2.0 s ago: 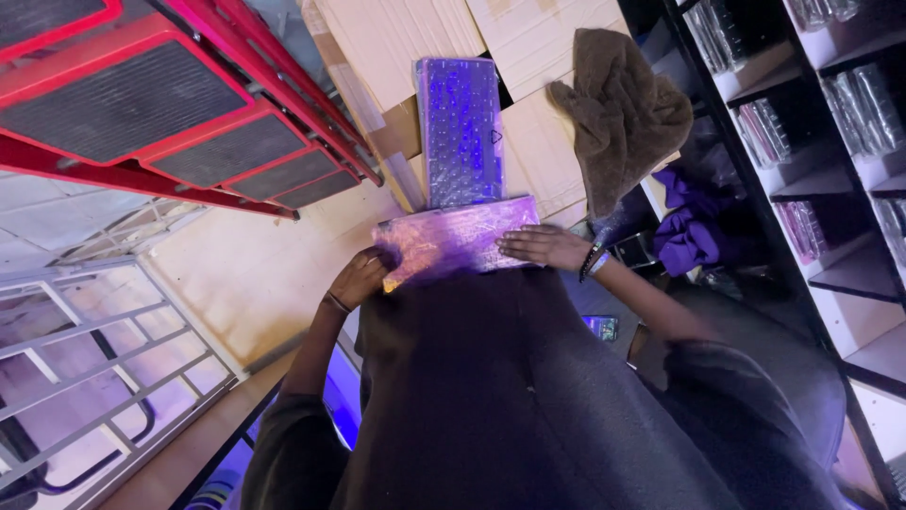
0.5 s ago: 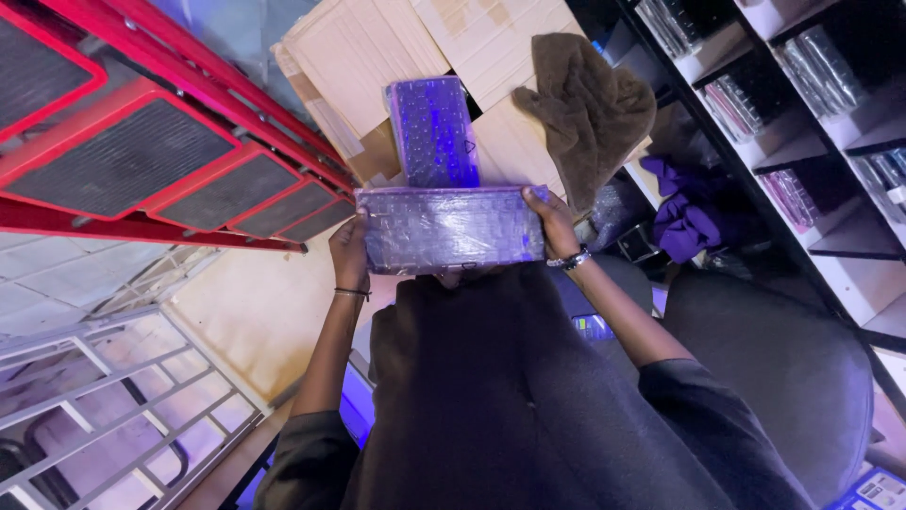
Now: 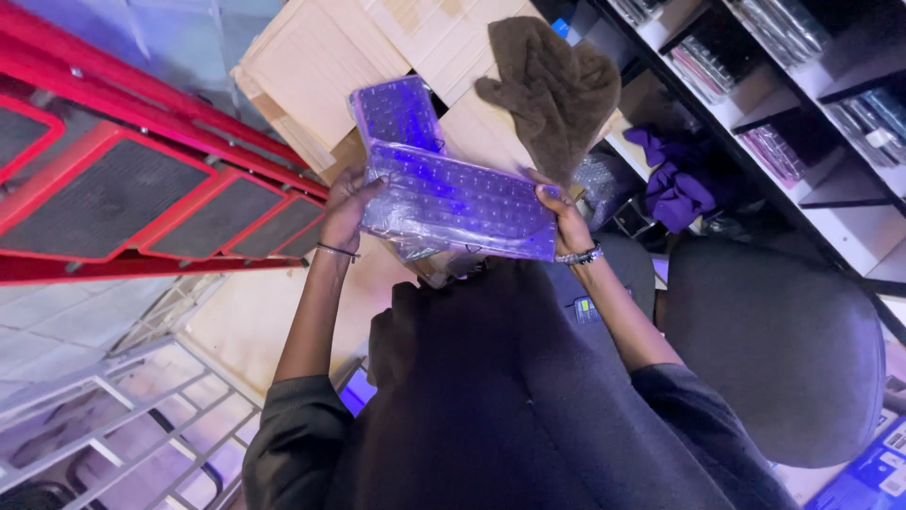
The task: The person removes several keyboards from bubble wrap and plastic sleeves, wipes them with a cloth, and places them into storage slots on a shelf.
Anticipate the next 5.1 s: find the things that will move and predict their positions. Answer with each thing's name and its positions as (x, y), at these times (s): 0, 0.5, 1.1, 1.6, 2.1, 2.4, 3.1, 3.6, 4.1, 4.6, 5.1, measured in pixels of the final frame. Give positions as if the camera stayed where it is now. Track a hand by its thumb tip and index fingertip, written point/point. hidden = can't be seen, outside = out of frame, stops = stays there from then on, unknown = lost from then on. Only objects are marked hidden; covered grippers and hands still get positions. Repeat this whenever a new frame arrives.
keyboard in pink plastic sleeve: (460, 203) (540, 193) (727, 226) (799, 180) (783, 141) (771, 124) (792, 126) (826, 151) stops
left hand: (389, 178)/(376, 161) (488, 122)/(492, 109) (682, 149)/(704, 164) (780, 141)/(790, 151) (747, 149)/(763, 149) (765, 154)/(792, 141) (753, 127)/(792, 114) (581, 248)/(594, 235) (520, 263)/(531, 252) (474, 300)/(475, 295) (395, 305)/(392, 297)
right hand: (529, 185)/(522, 172) (580, 255)/(575, 241) (695, 309)/(706, 289) (758, 245)/(777, 234) (762, 181)/(789, 168) (785, 167)/(779, 169) (800, 155)/(801, 153) (802, 158)/(790, 168) (816, 149)/(844, 168) (773, 126)/(803, 111) (637, 182)/(629, 185)

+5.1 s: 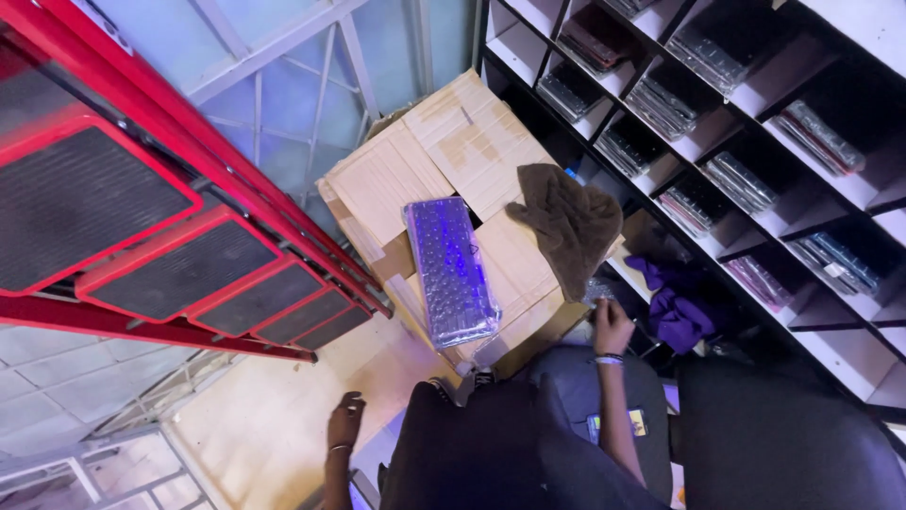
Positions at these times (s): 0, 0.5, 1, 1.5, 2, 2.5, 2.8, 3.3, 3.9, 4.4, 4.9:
keyboard in pink plastic sleeve: (452, 271) (452, 271) (452, 271) (452, 271) (452, 271) (452, 271) (452, 271) (452, 271) (452, 271) (430, 274) (430, 276)
left hand: (365, 401)/(363, 392) (407, 398)/(411, 392) (412, 413)/(413, 410) (427, 409)/(430, 404) (438, 394)/(442, 387) (460, 381)/(455, 378) (460, 390)/(457, 381) (458, 396)/(466, 366) (488, 398)/(479, 374) (452, 326)/(432, 290) (423, 312)/(404, 298)
right hand: (603, 298)/(596, 301) (409, 490)/(439, 458) (469, 448)/(505, 433) (500, 397)/(528, 414) (483, 402)/(497, 418) (431, 389)/(420, 376) (404, 384)/(396, 376) (448, 391)/(454, 398) (444, 436)/(478, 435) (455, 306)/(460, 290) (462, 300)/(463, 285)

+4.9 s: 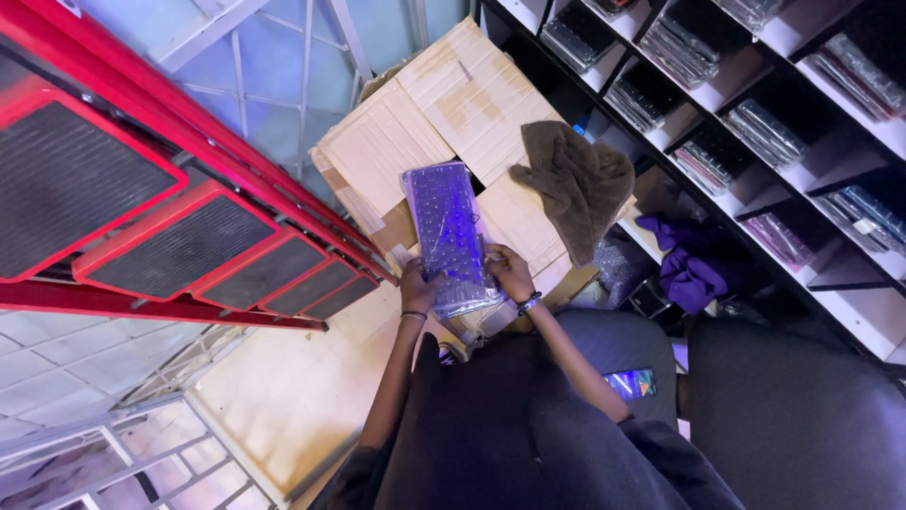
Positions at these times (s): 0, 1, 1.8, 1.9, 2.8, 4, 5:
keyboard in pink plastic sleeve: (450, 238) (469, 226) (449, 270) (450, 267) (463, 244) (422, 197) (476, 209)
left hand: (445, 275)/(424, 262) (463, 298)/(453, 261) (409, 293)/(397, 288) (408, 298)/(397, 290) (448, 196)/(450, 178) (463, 196)/(458, 196) (473, 229)/(480, 214)
right hand: (485, 261)/(484, 246) (488, 247)/(488, 242) (500, 224)/(522, 201) (497, 207)/(517, 186) (502, 183)/(509, 175) (473, 226)/(472, 199) (529, 266)/(515, 239)

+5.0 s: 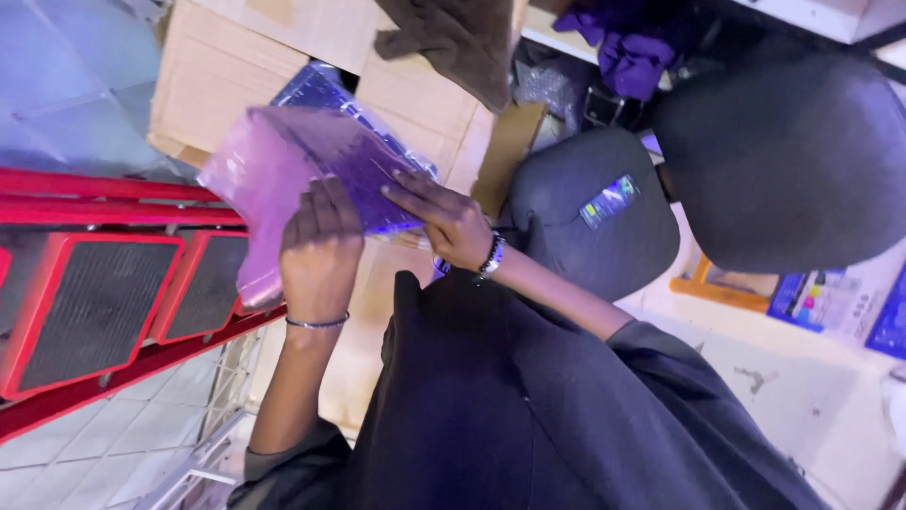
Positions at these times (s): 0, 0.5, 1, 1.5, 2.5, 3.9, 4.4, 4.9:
keyboard in pink plastic sleeve: (326, 177) (328, 169) (355, 146) (319, 134) (349, 195) (381, 187) (398, 197) (398, 202)
left hand: (333, 205)/(331, 183) (388, 221)/(382, 207) (405, 228)/(391, 201) (395, 252)/(379, 221) (271, 266)/(269, 258) (323, 239)/(311, 237) (343, 247)/(343, 252) (343, 245)/(350, 249)
right hand: (413, 213)/(382, 192) (378, 254)/(379, 202) (403, 259)/(393, 237) (398, 258)/(367, 196) (406, 132)/(396, 120) (434, 159)/(435, 143) (446, 170)/(454, 158) (447, 183)/(450, 172)

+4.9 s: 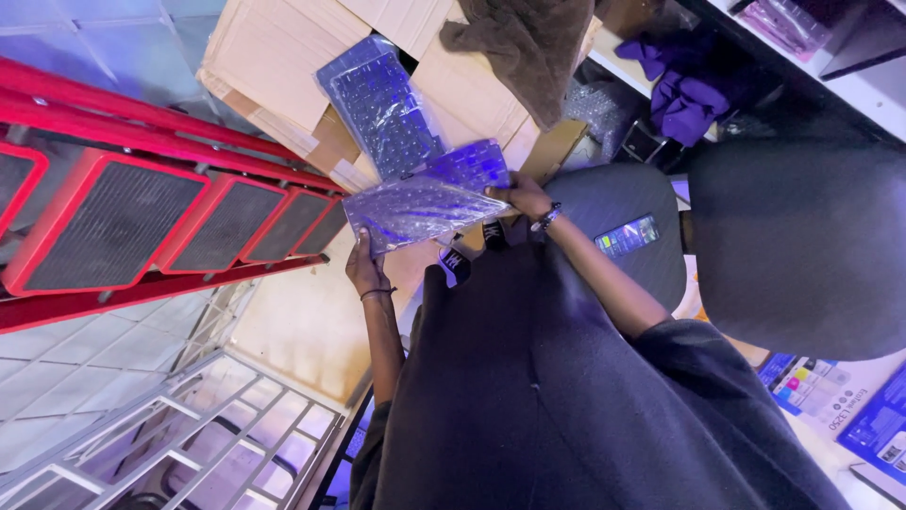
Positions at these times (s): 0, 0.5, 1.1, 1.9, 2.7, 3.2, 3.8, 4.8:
keyboard in pink plastic sleeve: (428, 198) (471, 204) (726, 186) (816, 2) (751, 6) (771, 4) (824, 25) (824, 25)
keyboard in clear plastic sleeve: (386, 120) (386, 120) (386, 120) (386, 120) (386, 120) (386, 120) (386, 120) (423, 121)
brown cloth: (524, 45) (524, 45) (524, 45) (524, 45) (524, 45) (524, 45) (524, 45) (404, 173)
left hand: (363, 227)/(368, 232) (376, 201)/(382, 196) (677, 99)/(707, 96) outside (704, 13)/(700, 6) outside (722, 92)/(767, 29) (447, 228)/(435, 234)
right hand: (480, 192)/(486, 181) (536, 227)/(529, 213) (704, 262)/(725, 253) (816, 1)/(835, 7) (812, 3)/outside (788, 31)/(794, 17) (851, 34)/(884, 14) (443, 209)/(413, 190)

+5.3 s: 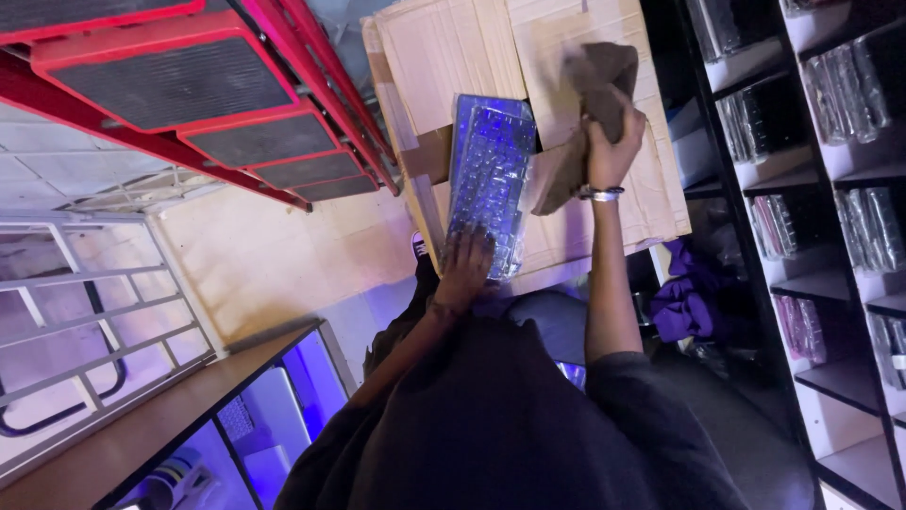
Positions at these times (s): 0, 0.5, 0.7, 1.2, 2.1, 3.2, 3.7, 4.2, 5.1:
keyboard in clear plastic sleeve: (488, 187) (474, 193) (457, 215) (454, 221) (463, 219) (499, 217) (478, 221) (480, 215) (479, 246)
brown cloth: (592, 120) (654, 191) (568, 194) (448, 180) (551, 142) (440, 256) (657, 167) (665, 179) (665, 179)
left hand: (500, 293)/(491, 237) (415, 250)/(417, 246) (377, 233)/(400, 230) (384, 243)/(397, 251) (379, 246)/(392, 252) (419, 256)/(427, 264) (397, 253)/(407, 258) (434, 263)/(436, 262) (422, 233)/(419, 213)
right hand: (589, 121)/(614, 89) (658, 197)/(663, 186) (572, 208)/(596, 200) (469, 207)/(458, 194) (547, 168)/(543, 150) (438, 278)/(421, 254) (621, 168)/(626, 137) (549, 283)/(552, 232) (515, 211)/(523, 186)

